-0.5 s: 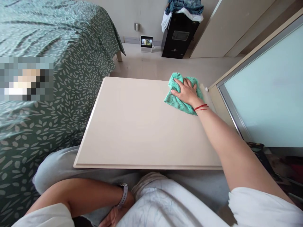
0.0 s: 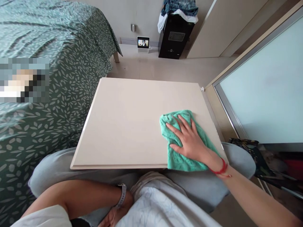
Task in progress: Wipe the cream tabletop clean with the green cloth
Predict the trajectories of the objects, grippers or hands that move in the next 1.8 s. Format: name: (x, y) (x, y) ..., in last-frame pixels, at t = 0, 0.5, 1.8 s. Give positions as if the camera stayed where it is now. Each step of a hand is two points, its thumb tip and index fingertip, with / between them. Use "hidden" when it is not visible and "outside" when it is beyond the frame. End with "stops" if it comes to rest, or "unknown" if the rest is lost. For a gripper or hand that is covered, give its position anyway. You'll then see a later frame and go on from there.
green cloth: (185, 141) (177, 123) (167, 147)
left hand: (109, 187)/(97, 180) (103, 226)/(92, 217) (105, 209)/(93, 202)
right hand: (170, 142)/(164, 124) (162, 124)/(157, 109) (155, 163)/(144, 145)

